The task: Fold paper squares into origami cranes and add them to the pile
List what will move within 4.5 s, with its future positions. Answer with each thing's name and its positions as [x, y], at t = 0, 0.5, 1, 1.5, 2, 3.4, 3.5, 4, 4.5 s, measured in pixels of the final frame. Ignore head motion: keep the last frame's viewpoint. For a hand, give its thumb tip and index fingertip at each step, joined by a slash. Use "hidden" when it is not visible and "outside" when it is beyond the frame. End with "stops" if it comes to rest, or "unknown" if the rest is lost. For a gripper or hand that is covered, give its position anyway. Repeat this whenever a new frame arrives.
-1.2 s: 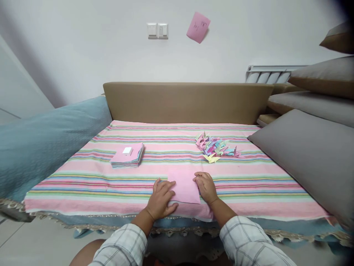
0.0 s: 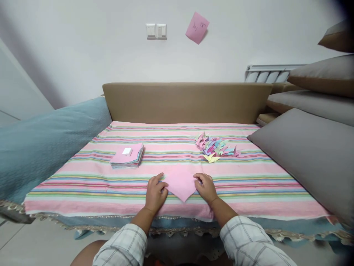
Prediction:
pink origami paper sheet: [181, 183] [180, 182] [179, 183] [180, 179] [179, 174] stops
left hand: [164, 187]/[168, 186] [163, 185]/[166, 183] [162, 185]/[166, 183] [163, 185]/[165, 183] [165, 179]/[164, 183] [166, 183]/[166, 185] [163, 182]/[163, 186] [162, 182]/[163, 176] [161, 183]/[163, 174]
right hand: [197, 181]/[194, 177] [188, 195]/[188, 181] [188, 195]/[189, 182] [195, 183]/[191, 181] [194, 177]/[196, 181] [194, 179]/[196, 180] [194, 179]/[196, 180] [196, 181]/[194, 178] [198, 182]/[194, 181]

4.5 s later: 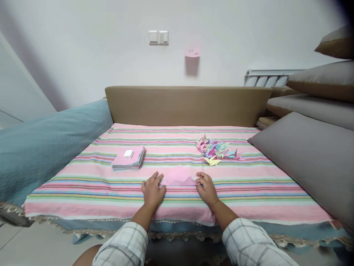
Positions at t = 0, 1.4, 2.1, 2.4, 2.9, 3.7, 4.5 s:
pink origami paper sheet: [180, 178] [182, 188] [182, 182] [182, 186] [181, 181] [183, 181] [180, 180]
left hand: [162, 186]/[164, 176] [170, 199]/[175, 193] [164, 191]/[169, 188] [166, 194]/[170, 189] [170, 186]/[165, 190] [175, 191]/[184, 187] [166, 190]/[172, 190]

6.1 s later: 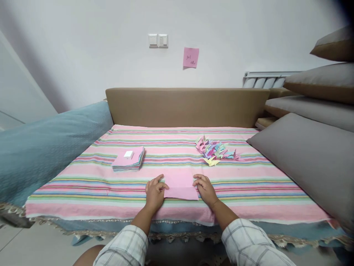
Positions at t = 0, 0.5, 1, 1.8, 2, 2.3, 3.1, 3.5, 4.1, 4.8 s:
left hand: [162, 189]/[168, 190] [162, 188]/[168, 190] [163, 191]/[169, 183] [163, 188]/[166, 185] [164, 189]/[166, 186] [167, 185]/[165, 187] [176, 195]/[178, 186] [181, 201]/[182, 186] [169, 191]/[169, 190] [166, 189]/[166, 181]
right hand: [198, 183]/[193, 185] [197, 183]/[191, 179] [198, 182]/[193, 179] [198, 188]/[193, 185] [198, 187]/[194, 185] [197, 183]/[195, 184] [194, 183]/[197, 185] [194, 183]/[197, 185] [194, 183]/[197, 185] [197, 185]/[194, 184]

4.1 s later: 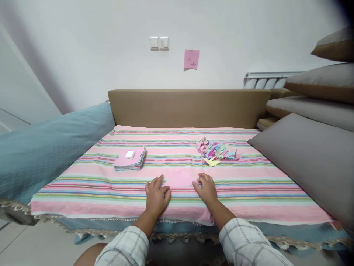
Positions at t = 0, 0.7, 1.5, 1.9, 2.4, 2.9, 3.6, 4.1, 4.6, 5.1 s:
left hand: [169, 190]/[170, 190] [167, 188]/[167, 181] [163, 192]/[168, 186] [165, 187]/[166, 187] [166, 176]/[163, 180] [167, 177]/[165, 182] [169, 179]/[169, 178] [172, 181]/[168, 177] [174, 183]/[172, 176] [178, 193]/[176, 185]
right hand: [194, 183]/[197, 185] [197, 185]/[195, 184] [199, 187]/[193, 185] [198, 186]/[193, 183] [198, 176]/[197, 174] [198, 177]/[198, 173] [185, 188]/[183, 182] stops

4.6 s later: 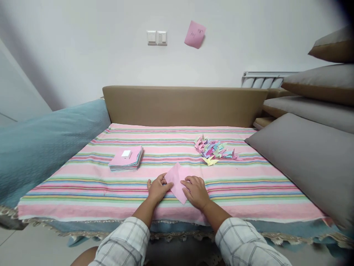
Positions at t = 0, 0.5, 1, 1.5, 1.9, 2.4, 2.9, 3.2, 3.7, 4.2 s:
pink origami paper sheet: [177, 183] [178, 182] [182, 185] [181, 186] [181, 188] [182, 187] [183, 189] [183, 190] [182, 188] [182, 187]
left hand: [172, 183]/[170, 175] [176, 193]/[175, 185] [175, 195]/[178, 187] [172, 193]/[179, 187] [172, 193]/[178, 186] [179, 202]/[179, 183] [178, 202]/[179, 188] [179, 203]/[179, 189] [174, 193]/[179, 186] [175, 193]/[180, 185]
right hand: [184, 188]/[180, 182] [184, 189]/[181, 182] [185, 188]/[184, 185] [185, 190]/[181, 185] [184, 191]/[180, 187] [184, 192]/[182, 189] [187, 191]/[187, 194] [190, 191]/[187, 186] [183, 200]/[181, 198] [183, 199]/[182, 197]

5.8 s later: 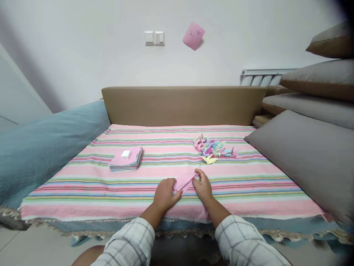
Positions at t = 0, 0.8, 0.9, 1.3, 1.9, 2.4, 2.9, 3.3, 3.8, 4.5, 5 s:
left hand: [180, 191]/[177, 184] [173, 181]/[171, 187] [173, 181]/[171, 187] [173, 181]/[171, 187] [173, 182]/[171, 188] [174, 182]/[172, 187] [176, 185]/[177, 184] [176, 186]/[177, 184] [179, 189]/[181, 183] [179, 190]/[185, 183] [179, 191]/[185, 183]
right hand: [194, 179]/[195, 170] [200, 165]/[189, 166] [200, 165]/[188, 167] [197, 165]/[185, 167] [197, 168]/[186, 170] [195, 171]/[184, 174] [191, 176]/[183, 177] [190, 177]/[184, 175] [189, 183]/[185, 182] [186, 182]/[181, 179] [185, 181]/[180, 177]

